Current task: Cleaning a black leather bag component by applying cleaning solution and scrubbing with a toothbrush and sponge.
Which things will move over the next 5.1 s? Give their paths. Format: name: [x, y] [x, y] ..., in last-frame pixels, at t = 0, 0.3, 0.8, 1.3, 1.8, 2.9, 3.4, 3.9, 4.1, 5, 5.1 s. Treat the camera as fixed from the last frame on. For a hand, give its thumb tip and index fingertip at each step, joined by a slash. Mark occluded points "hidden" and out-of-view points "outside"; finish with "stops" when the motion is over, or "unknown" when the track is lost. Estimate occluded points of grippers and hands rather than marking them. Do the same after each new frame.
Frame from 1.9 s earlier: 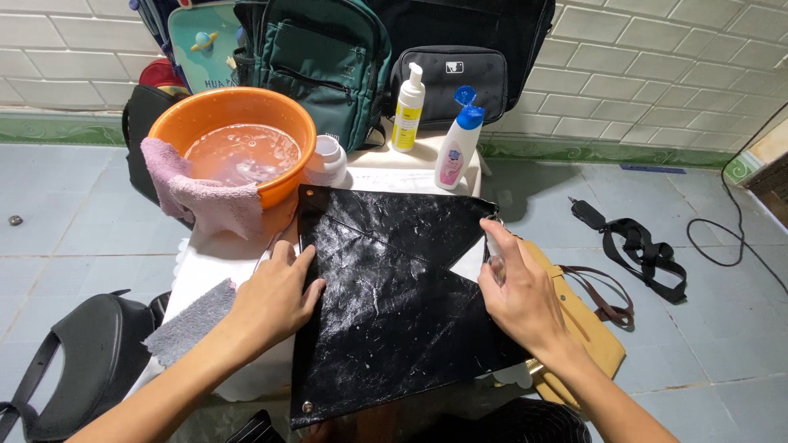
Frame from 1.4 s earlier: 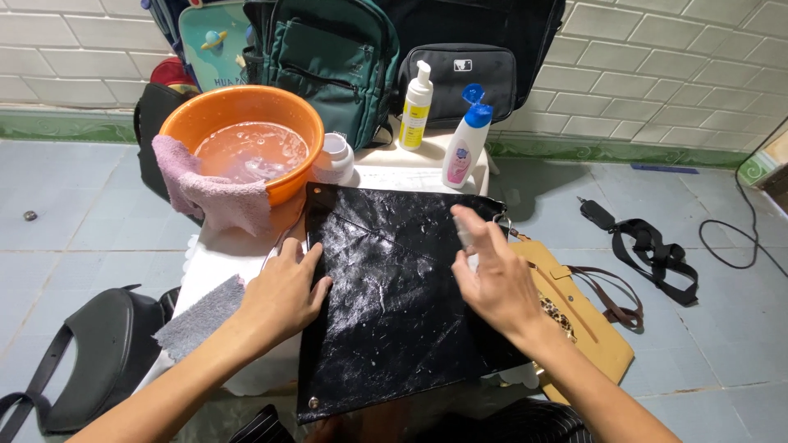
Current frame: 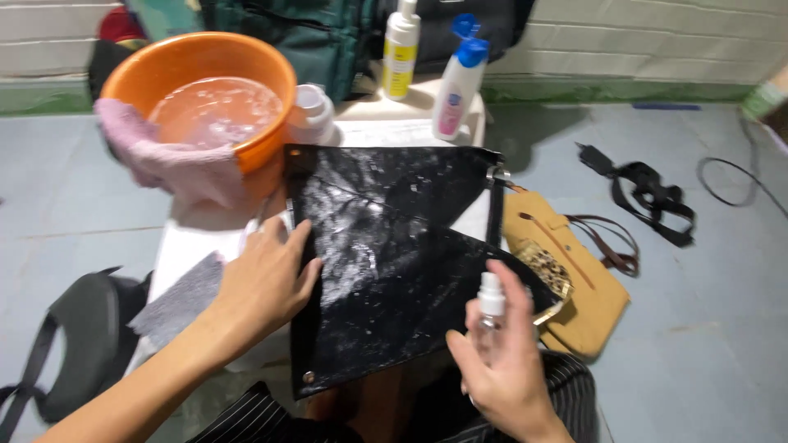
small clear spray bottle: [490, 317] [470, 290] [461, 301] [493, 331] [491, 356] [557, 347] [578, 342] [472, 231] [430, 212] [374, 102] [374, 98]
left hand: [316, 261]/[304, 222] [324, 268]/[308, 237] [329, 269]/[311, 232] [329, 270]/[313, 232] [327, 272]/[310, 234] [343, 304]/[328, 283] [339, 306]/[328, 286] [339, 306]/[331, 278] [337, 305]/[330, 276] [337, 314]/[334, 287] [337, 315]/[334, 288]
right hand: [460, 342]/[494, 265] [466, 305]/[462, 248] [453, 309]/[446, 259] [472, 322]/[491, 293] [468, 342]/[490, 321] [538, 331]/[562, 318] [561, 327]/[581, 317] [462, 232]/[472, 210] [421, 209]/[430, 193] [359, 73]/[390, 38] [362, 66]/[393, 32]

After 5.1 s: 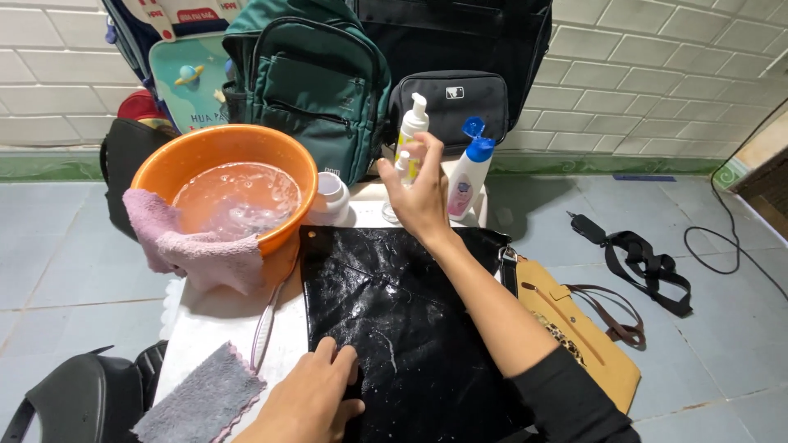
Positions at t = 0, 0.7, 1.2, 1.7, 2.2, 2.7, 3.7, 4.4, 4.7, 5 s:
white bottle with blue flip cap: [468, 180] [479, 185] [445, 270] [448, 271] [477, 173] [471, 185] stops
grey and pink cleaning cloth: [202, 397] [202, 397] [202, 397] [202, 397] [202, 397] [244, 392] [357, 258] [344, 254] [369, 403] [356, 332]
left hand: [352, 411]/[349, 379] [356, 408]/[349, 378] [353, 404]/[345, 373] [360, 404]/[348, 379] [207, 394]/[187, 365] [246, 424]/[243, 411] [312, 346]/[330, 332] [311, 340]/[321, 310] [312, 341]/[322, 321] [311, 334]/[322, 318]
right hand: [387, 165]/[416, 136] [459, 205]/[470, 176] [448, 261]/[438, 255] [454, 257]/[445, 252] [459, 197]/[479, 180] [401, 337]/[392, 275] [330, 303]/[333, 266] [330, 309]/[326, 270] outside/[355, 434] outside/[335, 393]

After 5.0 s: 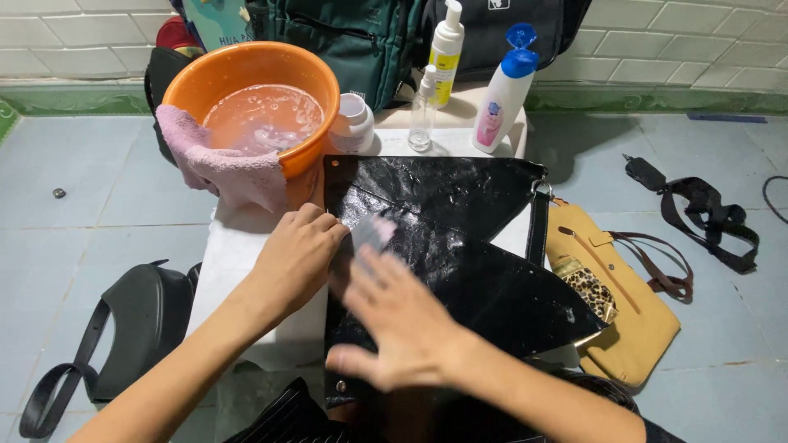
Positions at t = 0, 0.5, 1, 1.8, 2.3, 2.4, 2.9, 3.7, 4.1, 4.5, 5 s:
grey and pink cleaning cloth: [367, 241] [428, 336] [485, 425] [508, 297] [541, 304] [541, 302] [513, 176] [389, 182] [385, 323] [333, 305] [225, 252]
left hand: [328, 248]/[339, 233] [349, 254]/[340, 245] [356, 259]/[346, 245] [372, 277]/[387, 245] [370, 279]/[387, 246] [367, 280]/[386, 247] [371, 277]/[385, 248] [355, 268]/[359, 264] [340, 280]/[353, 258] [321, 298]/[334, 272] [205, 255]/[217, 254]
right hand: [338, 362]/[347, 297] [438, 390]/[445, 359] [492, 440]/[480, 395] [430, 363]/[462, 293] [486, 327]/[538, 294] [478, 316]/[533, 293] [456, 189]/[495, 169] [366, 229]/[359, 196] [407, 389]/[379, 362] [355, 265]/[332, 267] [390, 205]/[381, 178]

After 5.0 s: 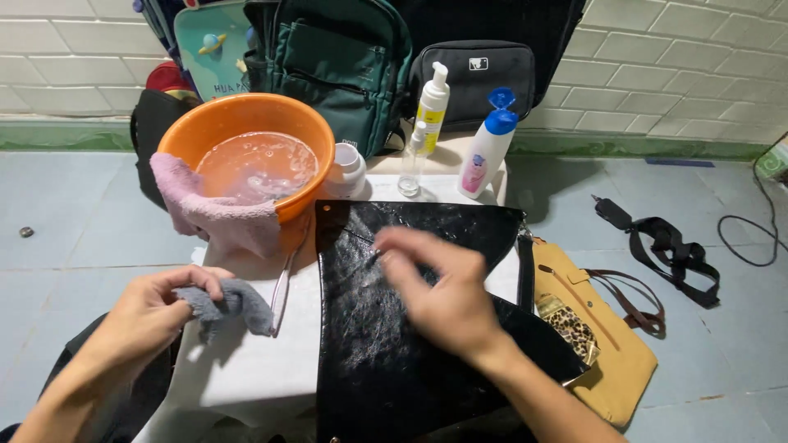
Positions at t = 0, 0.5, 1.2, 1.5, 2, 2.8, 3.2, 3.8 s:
white bottle with blue flip cap: [486, 155] [485, 155] [449, 228] [453, 221] [457, 216] [456, 209] [517, 228] [455, 286]
left hand: [204, 306]/[217, 305] [234, 326]/[252, 292] [430, 249]/[418, 230] [447, 251]/[419, 231] [461, 264]/[451, 241] [453, 238]/[437, 207] [338, 252]/[344, 235] [497, 294]/[443, 230]
right hand: [397, 259]/[387, 233] [473, 175]/[489, 149] [444, 218]/[451, 222] [453, 219]/[447, 215] [469, 239]/[467, 198] [467, 212]/[469, 189] [551, 230]/[528, 236] [498, 313]/[457, 296]

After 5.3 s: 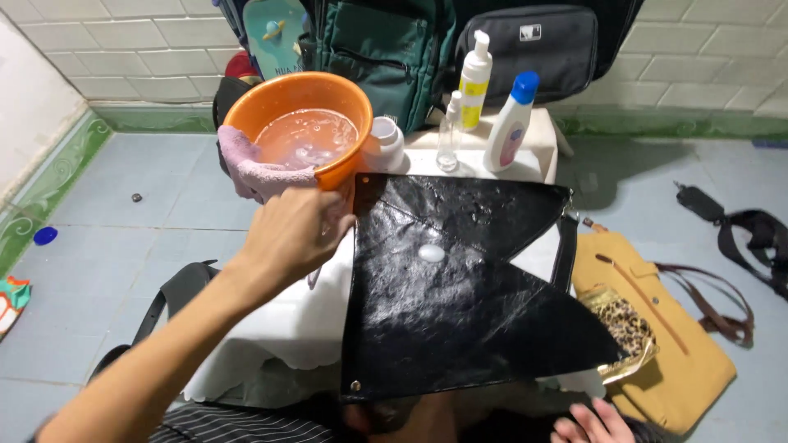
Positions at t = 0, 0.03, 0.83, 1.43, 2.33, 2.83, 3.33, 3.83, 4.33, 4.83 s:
purple and white toothbrush: [323, 242] [323, 241] [379, 304] [477, 291] [515, 241] [532, 234] [534, 219] [504, 259] [474, 270] [493, 311]
left hand: [350, 224]/[333, 224] [344, 231]/[323, 232] [399, 332]/[400, 327] [350, 279]/[353, 268] [346, 291]/[350, 278] [349, 290]/[353, 278] [347, 290]/[351, 277] [348, 288]/[350, 277] [344, 286]/[342, 275] [350, 285]/[351, 271]

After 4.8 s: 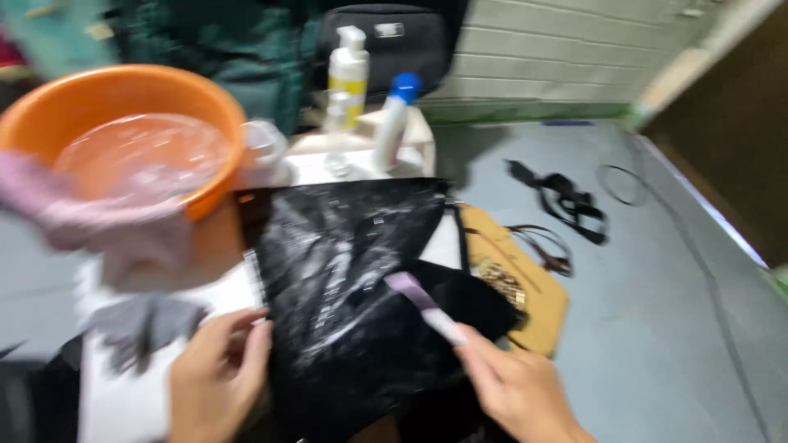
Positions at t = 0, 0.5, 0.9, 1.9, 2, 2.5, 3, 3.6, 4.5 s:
purple and white toothbrush: [438, 319] [429, 338] [444, 348] [440, 251] [446, 266] [448, 273] [441, 275] [457, 218] [409, 239]
left hand: [267, 335]/[264, 317] [267, 340]/[265, 322] [264, 339]/[262, 322] [263, 338]/[261, 323] [264, 339]/[262, 323] [259, 339]/[258, 326] [253, 338]/[254, 325] stops
right hand: [467, 376]/[456, 358] [461, 354]/[451, 322] [466, 412]/[446, 369] [462, 277]/[452, 262] [471, 288]/[463, 270] [477, 296]/[468, 272] [473, 299]/[465, 274] [467, 242]/[465, 241] [447, 250]/[426, 223]

